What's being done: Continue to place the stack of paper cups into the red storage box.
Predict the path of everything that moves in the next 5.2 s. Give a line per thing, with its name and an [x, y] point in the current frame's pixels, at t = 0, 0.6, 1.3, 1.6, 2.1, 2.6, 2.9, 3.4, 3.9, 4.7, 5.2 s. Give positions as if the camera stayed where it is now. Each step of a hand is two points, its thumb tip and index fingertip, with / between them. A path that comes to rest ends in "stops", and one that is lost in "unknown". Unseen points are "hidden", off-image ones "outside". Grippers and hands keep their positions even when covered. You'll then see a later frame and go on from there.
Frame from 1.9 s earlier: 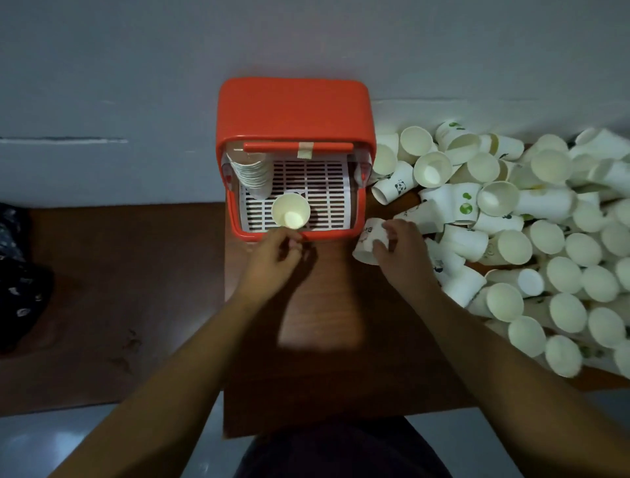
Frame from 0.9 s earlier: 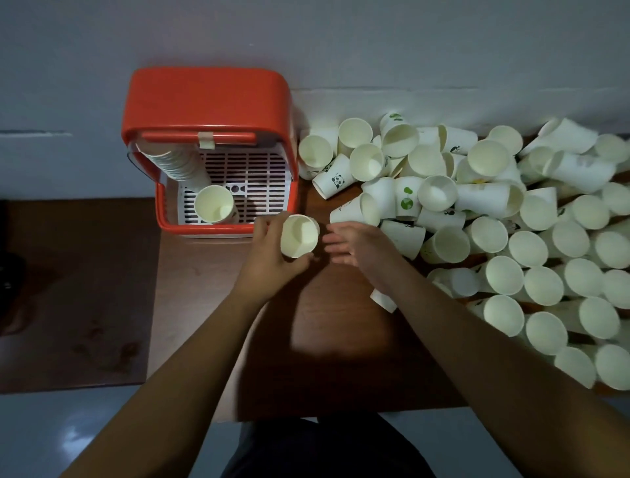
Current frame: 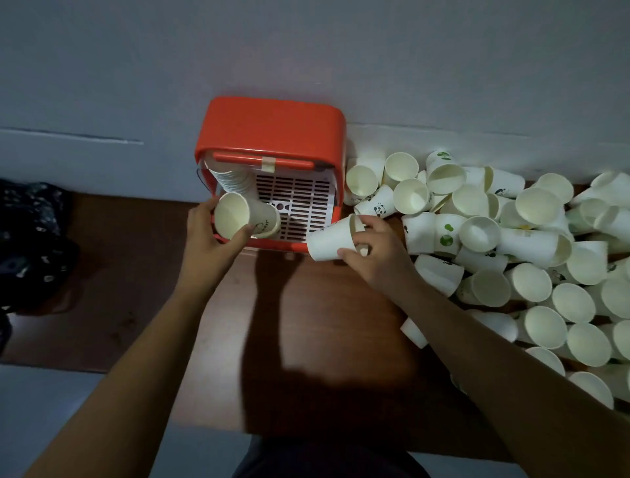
paper cup with smiley print: [242, 216] [262, 219] hidden hidden hidden hidden hidden hidden hidden hidden hidden
white paper cup: [335, 239] [296, 214] [260, 216] [260, 218] [258, 218] [258, 218] [258, 218] [258, 218] hidden hidden hidden
paper cup with panda print: [406, 287] [406, 287] [406, 287] [406, 287] [406, 287] [406, 287] [411, 300] [379, 260] [257, 210] [255, 217] hidden
paper cup with HELLO smiley print: [486, 289] [486, 289] [486, 289] [486, 289] [486, 289] [486, 289] [485, 286] [484, 274] [354, 241] [280, 204] [256, 216]
left hand: [251, 227]/[226, 200] [272, 240]/[257, 205] [239, 207]/[248, 202] [246, 223]/[252, 205] [249, 243]/[253, 233] [389, 297]/[404, 268] [396, 313]/[415, 283] [383, 283]/[379, 238] [264, 229]/[246, 187] [259, 239]/[256, 201] [245, 225]/[247, 203]
right hand: [343, 253]/[350, 246] [296, 223]/[309, 183] [257, 235]/[268, 197] [253, 236]/[272, 198] [319, 265]/[336, 241] [440, 307]/[465, 289] [472, 299]/[491, 285] [484, 292]/[490, 289] [362, 242]/[370, 236] [274, 210]/[295, 188] [257, 235]/[267, 198]

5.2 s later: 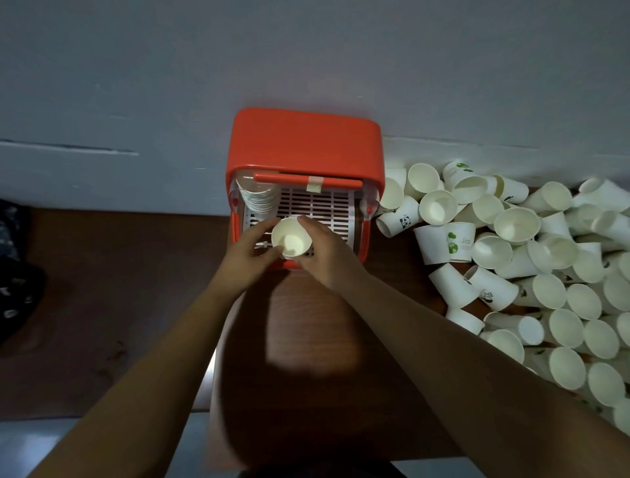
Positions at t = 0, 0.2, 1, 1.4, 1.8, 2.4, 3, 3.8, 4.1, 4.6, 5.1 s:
white paper cup with dark print: [465, 321] [465, 321] [465, 321] [464, 336] [455, 345] [350, 285] [292, 235] hidden hidden hidden hidden
paper cup with green print: [523, 385] [523, 385] [523, 385] [525, 388] [520, 398] [445, 312] [365, 247] [290, 231] stops
white paper cup: [453, 286] [453, 286] [453, 286] [453, 286] [453, 286] [453, 286] [453, 286] [453, 286] [453, 286] [415, 299] [434, 315]
left hand: [282, 247]/[280, 222] [279, 246]/[278, 220] [437, 346]/[426, 343] [482, 331]/[447, 313] [474, 341]/[450, 326] [366, 298]/[336, 252] [307, 254]/[289, 214] [259, 229]/[267, 218] [277, 247]/[276, 219] [326, 305]/[326, 297] [424, 351]/[453, 297]
right hand: [296, 257]/[303, 217] [297, 253]/[305, 215] [520, 396]/[545, 385] [517, 393]/[538, 370] [518, 411]/[532, 388] [444, 324]/[449, 281] [360, 264]/[385, 225] [278, 245]/[297, 208] [291, 252]/[302, 210] [402, 319]/[433, 298] [465, 316]/[451, 309]

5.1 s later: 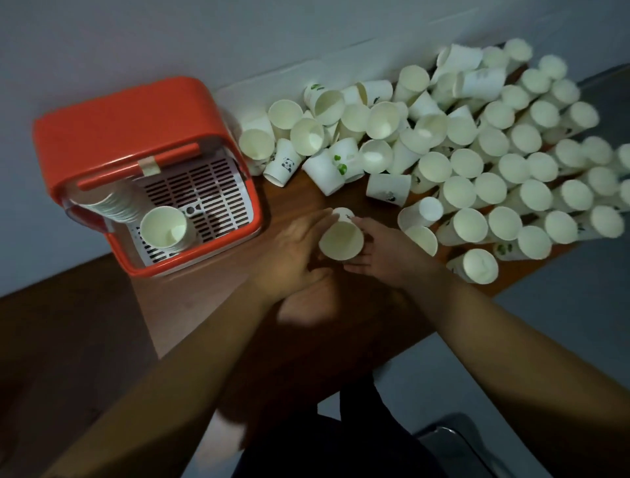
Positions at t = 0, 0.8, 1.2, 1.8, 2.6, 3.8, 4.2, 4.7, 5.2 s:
white paper cup: [342, 237] [331, 225] [294, 237] [128, 236] [175, 229] hidden hidden hidden hidden
white paper cup: [420, 241] [412, 244] [392, 249] [221, 198] [155, 202] [164, 223] stops
paper cup with percent print: [324, 172] [324, 172] [324, 172] [324, 172] [324, 172] [324, 172] [324, 172] [327, 178] [313, 197]
white paper cup: [308, 137] [308, 137] [308, 137] [308, 137] [308, 137] [308, 137] [308, 137] [304, 142] [304, 125]
left hand: [331, 271]/[333, 212] [368, 246]/[348, 205] [327, 259]/[297, 220] [141, 260]/[77, 230] [171, 254]/[128, 203] [139, 259]/[130, 242] [294, 208]/[295, 203] [324, 158]/[318, 177] [315, 182]/[297, 180]
right hand: [354, 223]/[346, 223] [415, 258]/[420, 225] [391, 268]/[398, 227] [222, 229]/[223, 179] [151, 224]/[162, 177] [228, 239]/[226, 208] [347, 172]/[352, 144] [321, 154]/[300, 123] [310, 139]/[304, 100]

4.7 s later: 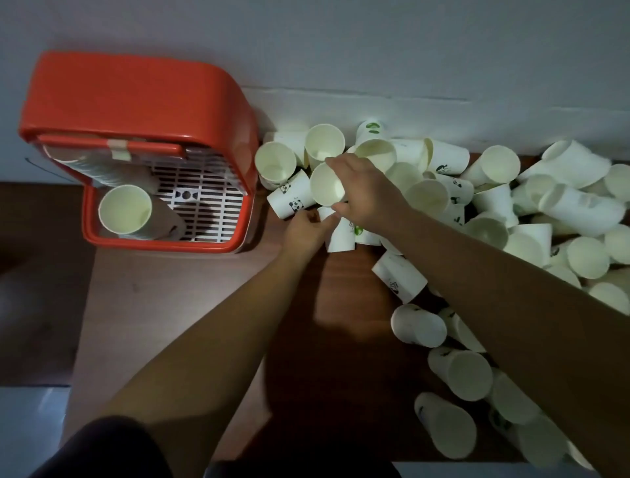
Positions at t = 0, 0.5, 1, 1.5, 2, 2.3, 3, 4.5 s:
paper cup with percent print: [339, 231] [304, 249] [99, 231] [108, 206] hidden hidden hidden hidden
white paper cup: [328, 183] [325, 171] [233, 213] [188, 215] [84, 195] [74, 187] [123, 206] [116, 206]
paper cup with panda print: [291, 195] [291, 195] [291, 195] [291, 195] [291, 195] [291, 195] [291, 195] [305, 228]
paper cup with green print: [367, 235] [367, 235] [367, 235] [367, 235] [367, 235] [367, 235] [367, 235] [338, 227]
left hand: [341, 211]/[330, 224] [307, 239]/[296, 223] [78, 256]/[69, 197] [118, 230]/[86, 185] [110, 239]/[93, 190] [71, 213]/[95, 202] [97, 222]/[98, 191] [314, 224]/[293, 202]
right hand: [339, 206]/[333, 161] [323, 191]/[339, 143] [223, 238]/[249, 185] [171, 237]/[200, 184] [63, 221]/[94, 167] [53, 208]/[84, 159] [115, 234]/[130, 184] [335, 211]/[350, 210]

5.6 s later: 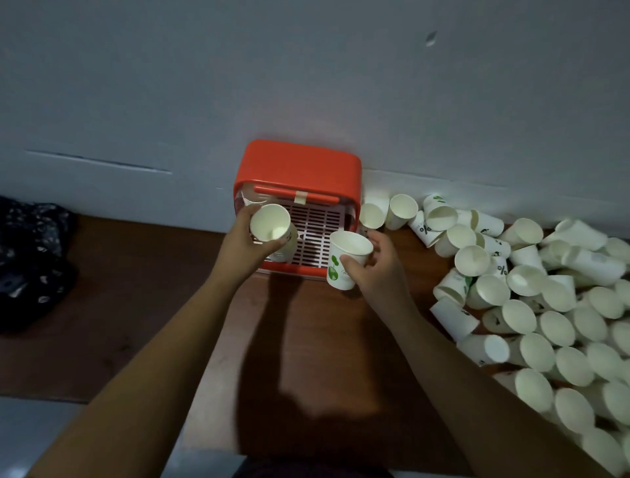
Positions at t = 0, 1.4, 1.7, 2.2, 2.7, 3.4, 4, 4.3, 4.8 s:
paper cup with green print: [346, 259] [288, 233] [286, 233] [289, 233] [289, 233] [289, 233] hidden hidden hidden
white paper cup: [371, 217] [371, 217] [371, 217] [371, 217] [376, 212] [385, 245] [273, 219] [284, 229] [282, 230]
white paper cup: [401, 210] [401, 210] [401, 210] [401, 210] [401, 209] [397, 216] [372, 227] [361, 233] [311, 215]
left hand: [285, 240]/[266, 210] [276, 239]/[279, 221] [274, 238]/[276, 220] [362, 276]/[365, 269] [385, 240]/[378, 215] [388, 259]/[377, 225] [291, 228]/[262, 196] [295, 243]/[283, 205] [289, 256]/[282, 215]
right hand: [342, 257]/[361, 230] [283, 252]/[302, 219] [282, 254]/[305, 221] [398, 260]/[410, 241] [407, 216]/[418, 199] [401, 222]/[413, 202] [370, 240]/[387, 211] [354, 248]/[373, 218] [307, 227]/[323, 198]

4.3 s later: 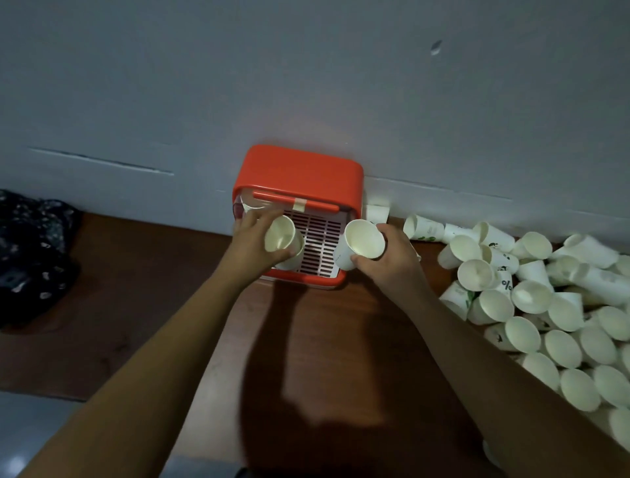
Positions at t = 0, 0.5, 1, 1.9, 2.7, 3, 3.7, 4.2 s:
stack of paper cups: [289, 254] [283, 249] [288, 248] [302, 227] [295, 222] stops
white paper cup: [360, 242] [309, 222] [290, 241] hidden hidden hidden hidden hidden
paper cup with percent print: [383, 252] [383, 252] [383, 252] [383, 252] [383, 252] [388, 252] [383, 255] [360, 265]
paper cup with green leaf print: [423, 229] [423, 229] [423, 229] [423, 229] [423, 229] [423, 229] [423, 229] [407, 237]
left hand: [292, 251]/[282, 212] [286, 264]/[281, 222] [277, 262]/[274, 235] [292, 242]/[289, 224] [298, 254]/[302, 254] [373, 263]/[377, 259] [399, 270]/[383, 238] [370, 279]/[355, 250]
right hand: [352, 259]/[373, 228] [303, 236]/[322, 207] [279, 263]/[298, 228] [300, 243]/[310, 228] [338, 258]/[341, 247] [391, 248]/[399, 242] [421, 248]/[413, 245] [416, 253]/[413, 228]

